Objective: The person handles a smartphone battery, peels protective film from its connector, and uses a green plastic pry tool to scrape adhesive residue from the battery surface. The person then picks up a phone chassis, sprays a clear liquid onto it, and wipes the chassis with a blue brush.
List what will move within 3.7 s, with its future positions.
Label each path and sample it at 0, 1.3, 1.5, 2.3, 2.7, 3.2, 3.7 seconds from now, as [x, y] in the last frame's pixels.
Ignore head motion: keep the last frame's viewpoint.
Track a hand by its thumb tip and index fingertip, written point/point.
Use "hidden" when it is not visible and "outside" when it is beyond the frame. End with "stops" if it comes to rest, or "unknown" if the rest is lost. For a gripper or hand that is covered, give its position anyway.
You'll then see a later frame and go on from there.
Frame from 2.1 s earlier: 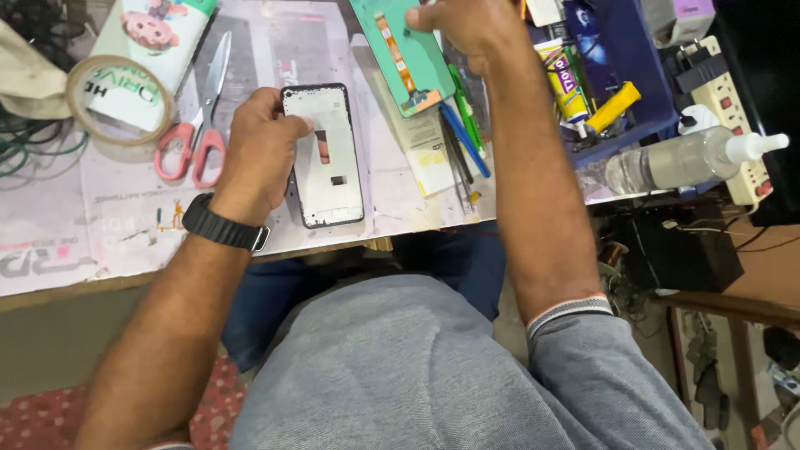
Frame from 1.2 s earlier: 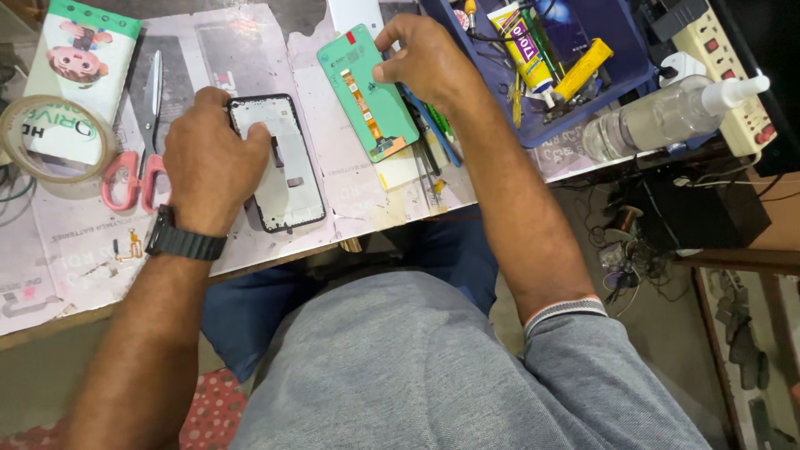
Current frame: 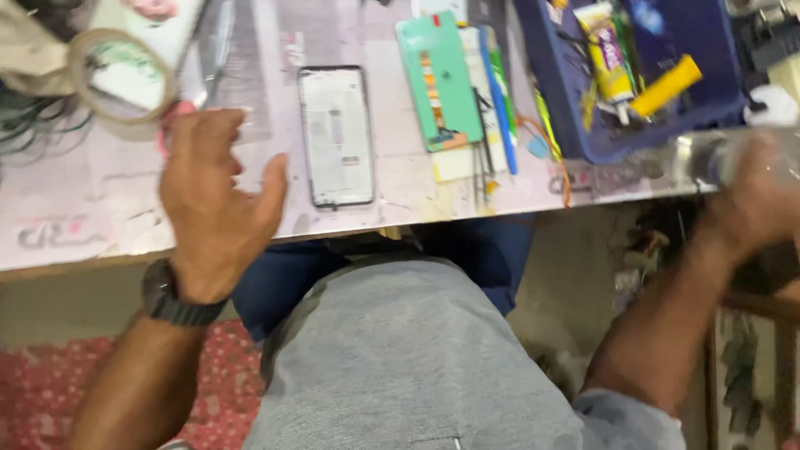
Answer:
phone chassis with black rim: [336, 136] [336, 136] [336, 136] [354, 122] [341, 128] [303, 135] [305, 140]
clear spray bottle: [731, 160] [410, 154] [416, 164] [486, 163] [475, 167] [428, 168] [420, 169]
left hand: [281, 159]/[245, 119] [421, 223]/[353, 130] [423, 220]/[351, 142] [379, 133]/[298, 75] [345, 101]/[322, 97] [278, 90]/[345, 79] [273, 78]/[334, 74]
right hand: [706, 135]/outside [427, 204]/[416, 79] [427, 198]/[413, 84] [546, 166]/[498, 77] [543, 147]/[476, 80] [426, 193]/[426, 35] [404, 181]/[419, 16]

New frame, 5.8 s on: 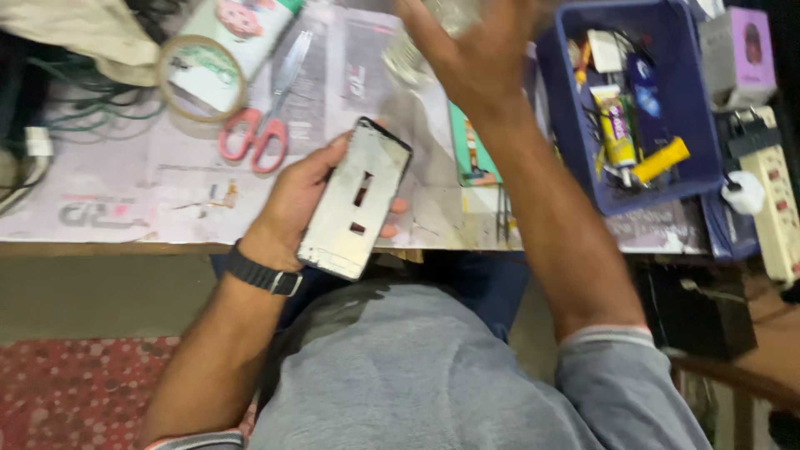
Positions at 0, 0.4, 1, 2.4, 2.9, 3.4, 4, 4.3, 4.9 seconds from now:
phone chassis with black rim: [356, 199] [351, 207] [362, 214] [355, 214] [360, 220] [360, 217] [344, 185] [335, 180] [344, 183]
clear spray bottle: hidden [389, 44] [389, 44] [389, 44] [389, 44] [389, 44] [389, 44] [415, 90] [463, 175]
blue brush: [544, 111] [544, 111] [538, 98] [422, 170] [395, 162] [390, 177] [521, 133] hidden hidden
left hand: [339, 140]/[381, 134] [334, 149]/[378, 140] [353, 185]/[392, 139] [350, 189]/[382, 135] [356, 197]/[387, 144] [358, 197]/[389, 144] [333, 152]/[357, 104] [306, 128]/[340, 94] [320, 126]/[366, 86]

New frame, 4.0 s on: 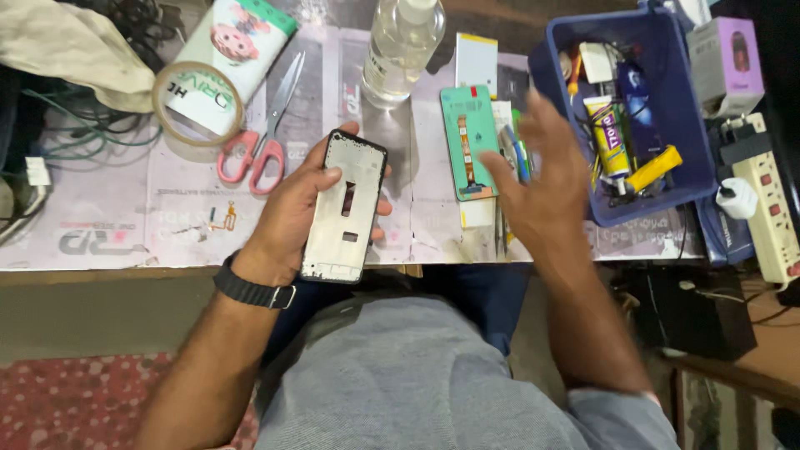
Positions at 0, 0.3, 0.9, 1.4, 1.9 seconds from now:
clear spray bottle: [400, 48] [423, 103] [465, 203] [455, 208] [462, 206]
left hand: [334, 175]/[356, 125] [307, 152]/[339, 117] [321, 153]/[365, 111] [325, 162]/[373, 119] [329, 163]/[376, 122]

